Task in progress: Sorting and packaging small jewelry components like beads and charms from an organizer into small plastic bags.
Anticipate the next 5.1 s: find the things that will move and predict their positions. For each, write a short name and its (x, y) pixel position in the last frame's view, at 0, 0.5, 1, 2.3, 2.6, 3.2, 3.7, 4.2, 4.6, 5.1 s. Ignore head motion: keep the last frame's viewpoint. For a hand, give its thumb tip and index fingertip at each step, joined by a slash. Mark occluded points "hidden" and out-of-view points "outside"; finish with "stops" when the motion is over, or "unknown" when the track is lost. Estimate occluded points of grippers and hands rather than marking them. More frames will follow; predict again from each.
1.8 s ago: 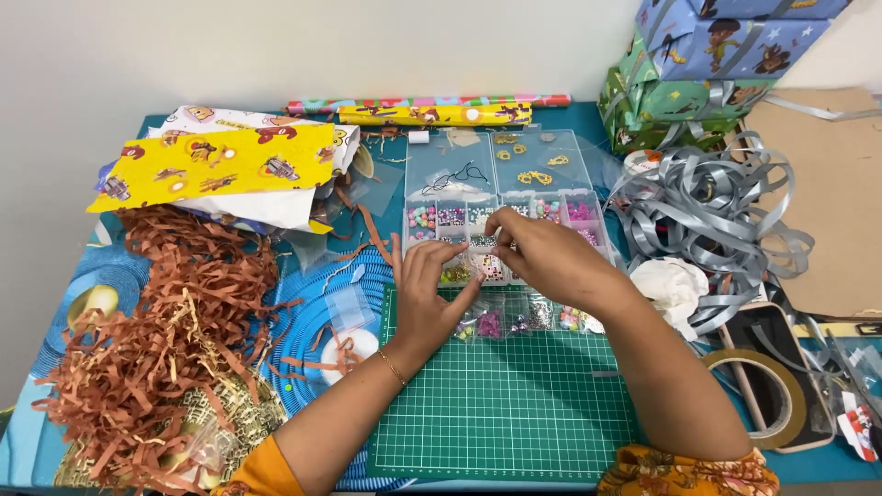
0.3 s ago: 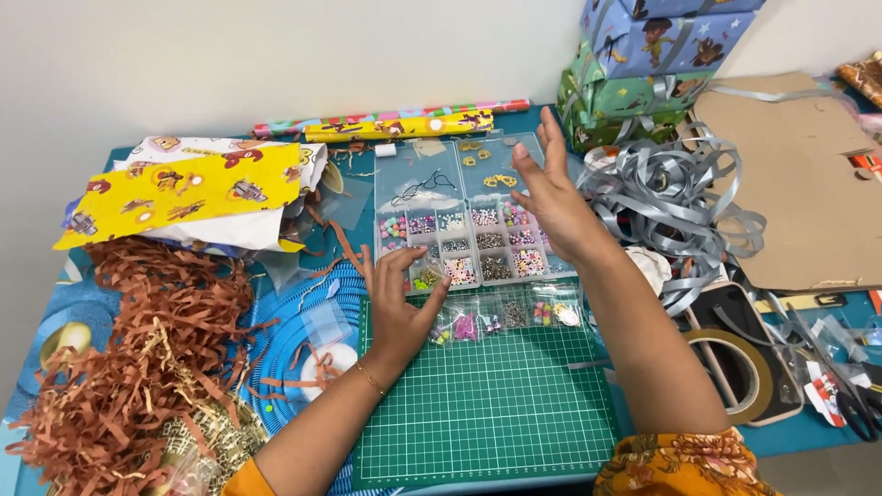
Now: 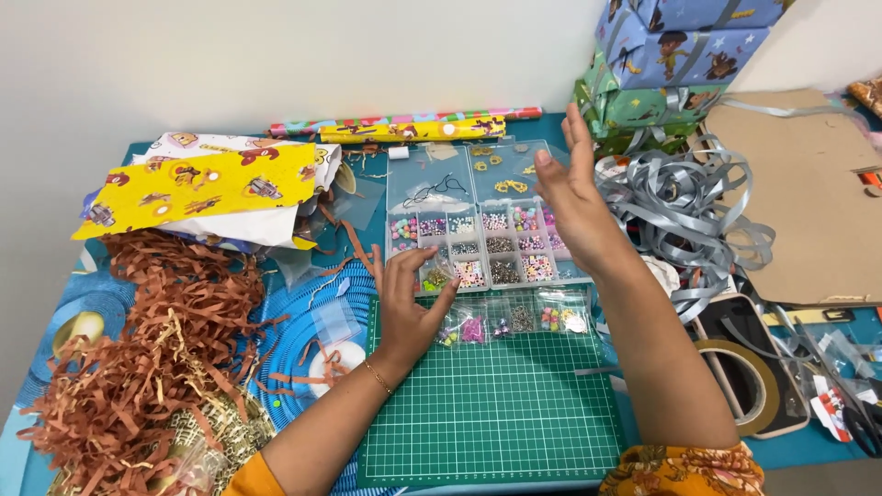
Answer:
small clear plastic bag with gold charms: (441, 265) (443, 262) (440, 263) hidden (440, 269) (439, 270) (428, 264) (441, 278) (468, 274) (427, 327)
left hand: (459, 280)/(436, 254) (456, 277)/(436, 253) (453, 277)/(433, 251) (447, 283)/(428, 256) (455, 281)/(435, 254) (457, 280)/(435, 254) (445, 270)/(423, 253) (447, 270)/(443, 269) (395, 266)/(395, 230) (396, 304)/(397, 266)
right hand: (540, 153)/(570, 104) (472, 292)/(471, 261) (540, 225)/(565, 143) (428, 300)/(409, 235) (472, 246)/(464, 178) (438, 264)/(432, 192) (436, 276)/(439, 263) (459, 275)/(462, 274) (481, 269)/(482, 269) (457, 316)/(457, 305)

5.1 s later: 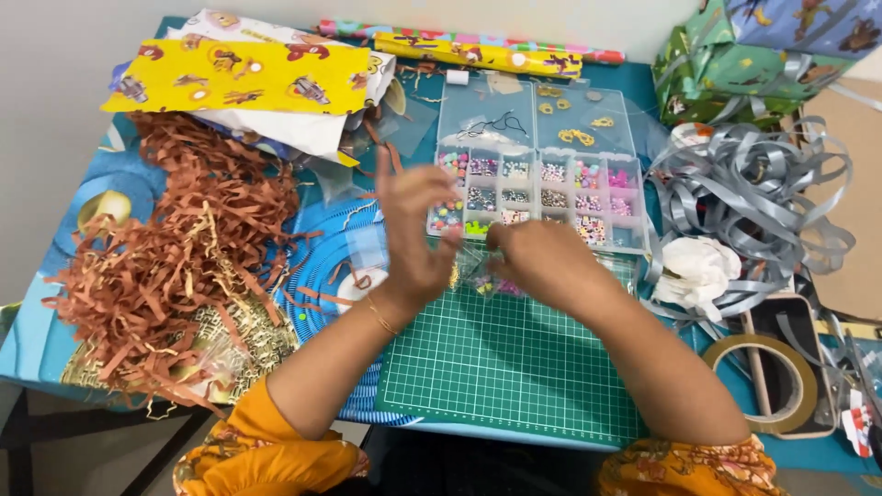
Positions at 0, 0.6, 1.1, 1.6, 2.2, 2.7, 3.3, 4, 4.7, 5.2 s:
small clear plastic bag: (367, 248) (367, 248) (361, 247) (530, 226) (530, 247) (535, 241) (534, 254) (531, 256) (539, 251) (528, 242)
left hand: (456, 236)/(458, 196) (566, 392)/(579, 365) (555, 401)/(577, 373) (524, 228)/(511, 196) (530, 258)/(520, 242) (533, 248)/(525, 242) (531, 245)/(524, 242) (519, 251)/(515, 253) (532, 264)/(543, 229) (528, 256)/(533, 222)
right hand: (496, 263)/(497, 252) (439, 279)/(437, 261) (360, 261)/(382, 265) (538, 228)/(531, 221) (536, 246)/(535, 239) (538, 247)/(538, 235) (539, 249)/(538, 242) (539, 251)/(542, 257) (533, 255)/(533, 262) (529, 259)/(521, 244)

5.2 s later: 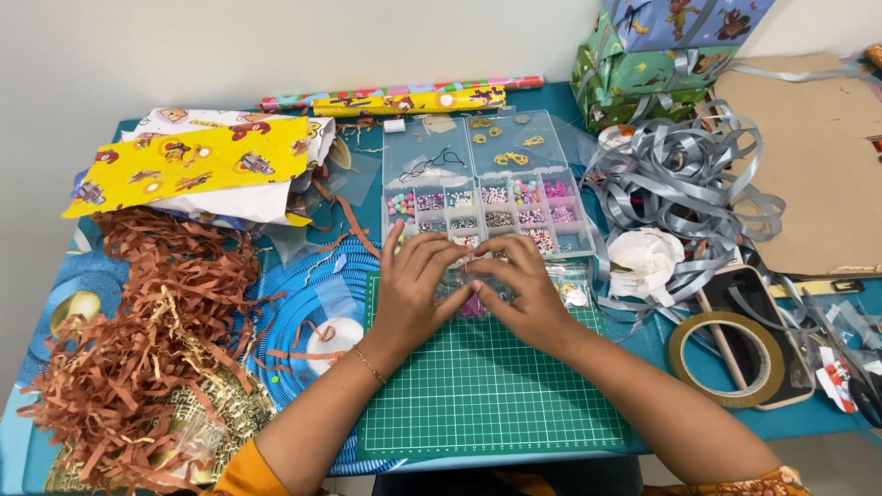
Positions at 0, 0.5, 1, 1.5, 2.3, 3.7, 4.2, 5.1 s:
small clear plastic bag: (466, 269) (475, 269) (473, 276) (428, 237) (414, 228) (421, 233) stops
left hand: (475, 280)/(470, 248) (479, 283)/(476, 262) (480, 284)/(476, 268) (440, 240)/(420, 216) (429, 236)/(403, 215) (437, 239)/(416, 220) stops
right hand: (475, 283)/(464, 271) (467, 288)/(467, 285) (467, 289)/(466, 286) (553, 218)/(536, 204) (518, 239)/(495, 228) (472, 227)/(468, 231) (463, 222)/(456, 229) (463, 224)/(456, 232)

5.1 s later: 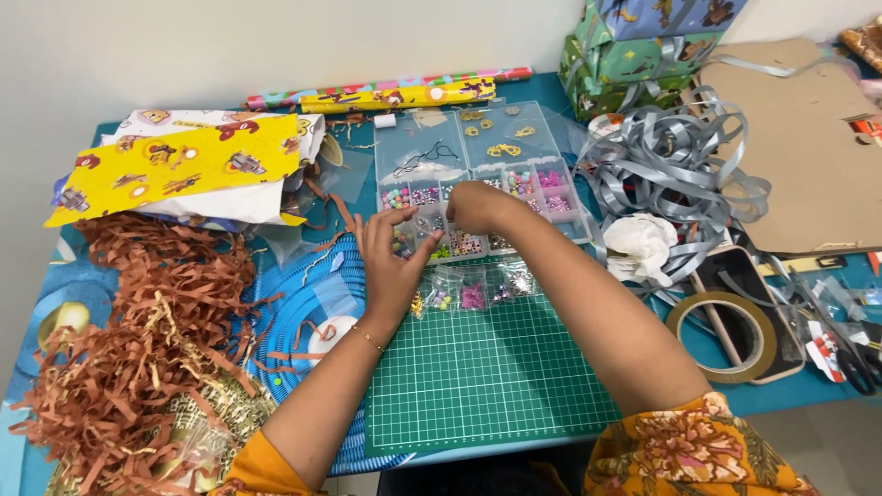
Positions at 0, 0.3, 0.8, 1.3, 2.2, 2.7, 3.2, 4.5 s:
right hand: (460, 216)/(453, 224) (463, 222)/(457, 227) (456, 217)/(461, 218) (458, 214)/(460, 215) (423, 214)/(417, 210) (428, 196)/(426, 190) (465, 228)/(467, 224) (457, 209)/(467, 209)

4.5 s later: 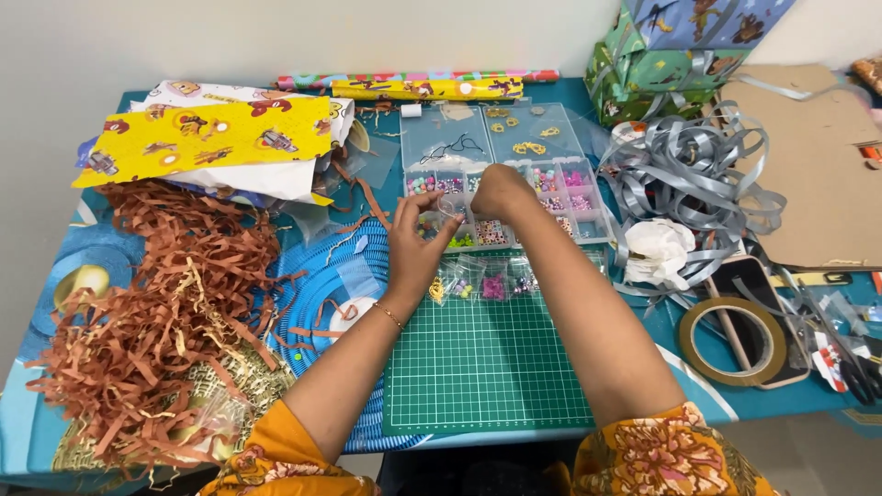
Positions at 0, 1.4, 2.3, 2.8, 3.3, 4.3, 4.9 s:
right hand: (479, 202)/(488, 204) (460, 201)/(454, 195) (489, 197)/(485, 198) (493, 214)/(485, 217) (494, 212)/(481, 209) (490, 211)/(491, 216) (482, 207)/(485, 213)

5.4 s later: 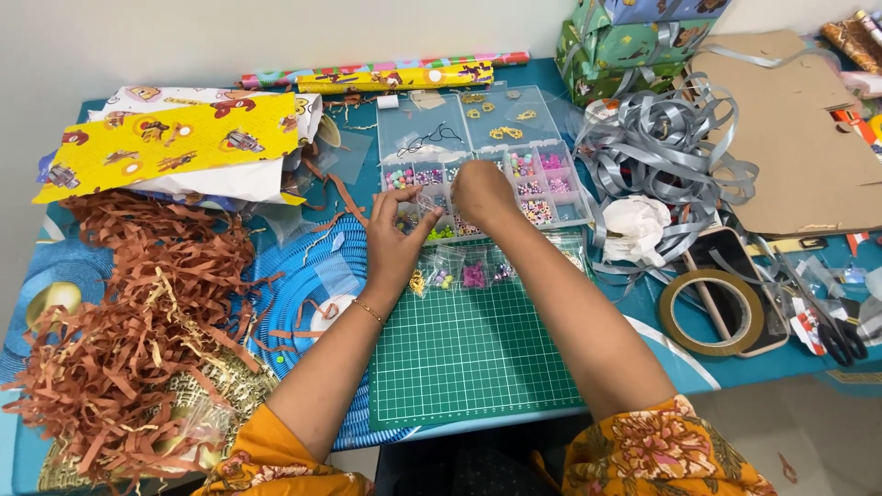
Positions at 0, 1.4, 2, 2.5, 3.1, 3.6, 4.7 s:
right hand: (463, 193)/(463, 197) (435, 194)/(427, 189) (476, 205)/(472, 207) (463, 198)/(466, 197) (459, 197)/(467, 199) (439, 175)/(434, 171) (434, 184)/(433, 194)

